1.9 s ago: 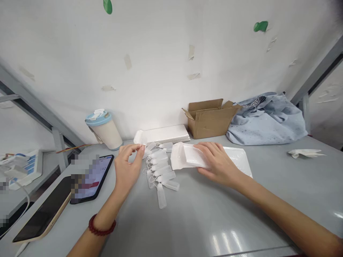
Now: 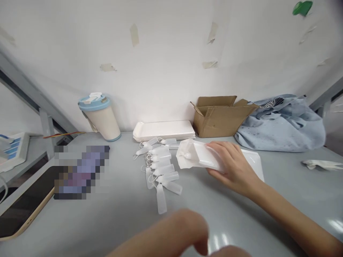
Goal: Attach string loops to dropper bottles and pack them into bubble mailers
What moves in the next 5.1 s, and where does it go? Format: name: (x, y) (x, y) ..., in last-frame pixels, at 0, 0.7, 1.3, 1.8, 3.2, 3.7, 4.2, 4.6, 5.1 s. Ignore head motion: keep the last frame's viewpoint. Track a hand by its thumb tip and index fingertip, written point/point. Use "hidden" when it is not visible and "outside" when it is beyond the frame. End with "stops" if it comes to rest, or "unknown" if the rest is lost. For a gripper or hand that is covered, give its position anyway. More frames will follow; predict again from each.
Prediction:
white bubble mailer: (221, 158) (230, 158) (236, 161) (249, 166) (289, 208) (232, 176) (227, 182) (219, 175) (241, 171)
translucent dropper bottle with string loop: (161, 158) (162, 158) (168, 156) hidden hidden hidden hidden hidden hidden
right hand: (211, 166)/(207, 147) (213, 162)/(208, 146) (213, 164)/(206, 148) (214, 171)/(205, 154) (283, 212)/(282, 156) unknown

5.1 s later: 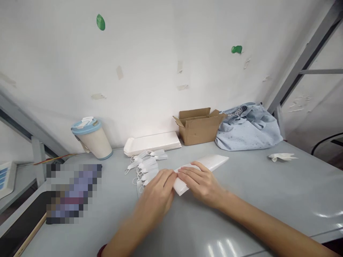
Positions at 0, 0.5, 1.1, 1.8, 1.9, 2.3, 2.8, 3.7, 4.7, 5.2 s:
white bubble mailer: (199, 170) (202, 154) (195, 152) stops
white bubble mailer: (152, 143) (152, 143) (154, 141) (175, 167) (176, 168) (184, 169) (196, 179) (203, 173) (204, 169) (204, 168)
translucent dropper bottle with string loop: hidden hidden hidden hidden hidden hidden hidden (149, 164) (154, 169) (155, 160)
left hand: (169, 186)/(179, 179) (181, 157)/(181, 161) (157, 143)/(157, 147) (163, 167)/(166, 168) (151, 161)/(151, 158) (154, 166)/(152, 173) (175, 178)/(175, 184) (141, 165)/(141, 169) (155, 176)/(159, 171) (150, 154)/(144, 156)
right hand: (188, 178)/(176, 176) (190, 174)/(187, 161) (189, 164)/(181, 162) (183, 179)/(178, 165) (185, 178)/(178, 165) (183, 185)/(174, 162) (186, 193)/(174, 168) (189, 176)/(180, 163) (189, 173)/(184, 158) (188, 172)/(185, 156)

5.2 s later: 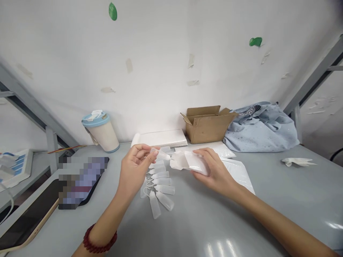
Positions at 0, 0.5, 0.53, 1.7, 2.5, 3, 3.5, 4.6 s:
white bubble mailer: (213, 167) (215, 170) (214, 170) (214, 171) (219, 180) (219, 169) hidden (216, 168)
translucent dropper bottle with string loop: (162, 156) (180, 164) (180, 164) hidden hidden hidden hidden hidden
translucent dropper bottle with string loop: hidden hidden hidden hidden (152, 158) (154, 154) (168, 156) hidden
left hand: (158, 150)/(151, 151) (176, 169)/(181, 173) (176, 169)/(181, 174) (171, 172)/(182, 171) (145, 164)/(149, 161) (148, 153)/(148, 155) (149, 156)/(150, 155) (183, 176)/(185, 175)
right hand: (194, 170)/(193, 154) (195, 172)/(192, 156) (195, 172)/(192, 156) (197, 175)/(192, 158) (192, 191)/(184, 164) (204, 180)/(192, 156) unknown

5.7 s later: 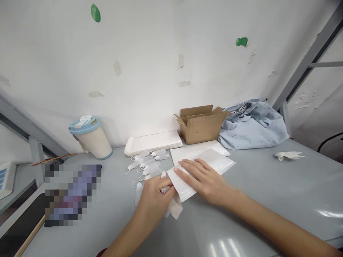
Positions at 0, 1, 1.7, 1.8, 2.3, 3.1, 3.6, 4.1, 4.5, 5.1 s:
white bubble mailer: (199, 174) (201, 175) (207, 174) (208, 173) (202, 148) stops
white bubble mailer: (153, 142) (153, 142) (153, 142) (153, 142) (153, 142) (154, 141) (156, 144) (178, 156) (204, 180) (210, 177)
left hand: (174, 183)/(175, 200) (174, 179)/(173, 190) (165, 169)/(168, 164) (173, 182)/(183, 175) (173, 153)/(176, 158) (160, 144)/(158, 142) (157, 152)/(165, 156) (141, 155)/(141, 150) (174, 177)/(176, 174) (137, 162)/(136, 163)
right hand: (191, 179)/(177, 169) (185, 189)/(174, 179) (192, 176)/(180, 171) (194, 177)/(183, 172) (193, 161)/(193, 151) (206, 158)/(189, 153) (190, 162)/(193, 144) (203, 161)/(193, 159) (188, 196)/(177, 167) (193, 183)/(183, 165)

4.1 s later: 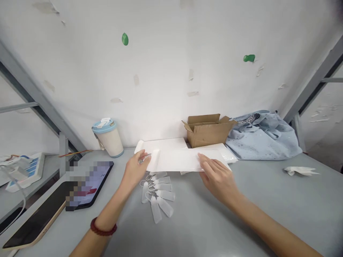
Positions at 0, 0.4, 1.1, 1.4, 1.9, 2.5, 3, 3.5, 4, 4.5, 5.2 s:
white bubble mailer: (183, 160) (206, 185) (212, 182) (214, 182) (214, 186) (212, 184) (213, 183) (212, 183) (213, 184) (215, 182) (211, 179)
translucent dropper bottle with string loop: hidden hidden (149, 158) (147, 161) (175, 178) hidden hidden hidden hidden hidden hidden
translucent dropper bottle with string loop: hidden hidden hidden hidden hidden (160, 164) (165, 171) (174, 172) hidden hidden hidden
translucent dropper bottle with string loop: hidden hidden hidden hidden hidden hidden hidden hidden (154, 164) (145, 155) (179, 173)
left hand: (150, 157)/(149, 152) (179, 180)/(180, 177) (145, 163)/(144, 163) (144, 167)/(142, 170) (180, 190)/(189, 188) (156, 161)/(160, 158) (163, 168)/(167, 170) (168, 173)/(173, 171) (152, 163)/(159, 161) (149, 156)/(149, 148) (174, 179)/(179, 173)
right hand: (206, 167)/(197, 165) (190, 200)/(181, 171) (196, 188)/(187, 170) (197, 185)/(188, 167) (194, 192)/(183, 175) (195, 188)/(186, 170) (195, 185)/(188, 167) (197, 188)/(186, 169) (196, 187)/(186, 170) (196, 183)/(188, 168) (196, 183)/(188, 166)

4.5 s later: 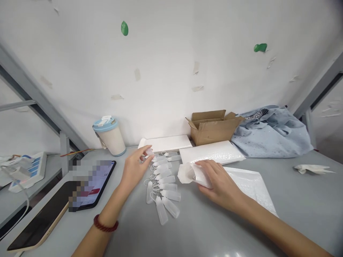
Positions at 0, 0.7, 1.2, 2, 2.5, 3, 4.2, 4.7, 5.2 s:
white bubble mailer: (227, 183) (224, 181) (227, 185) (219, 192) (202, 191) (209, 188) (228, 201) (229, 198) (225, 183)
translucent dropper bottle with string loop: (150, 153) (186, 173) hidden hidden hidden hidden hidden hidden hidden
left hand: (153, 155)/(152, 146) (181, 179)/(187, 172) (188, 188)/(196, 188) (196, 198)/(191, 202) (187, 184)/(186, 185) (183, 180)/(180, 186) (203, 200)/(201, 213) (201, 196)/(197, 209) (191, 180)/(192, 175)
right hand: (203, 182)/(195, 166) (204, 183)/(196, 165) (202, 191)/(190, 176) (205, 208)/(191, 191) (202, 192)/(184, 179) (201, 187)/(189, 176) (214, 213)/(213, 194) (227, 208)/(212, 196) (220, 184)/(206, 184)

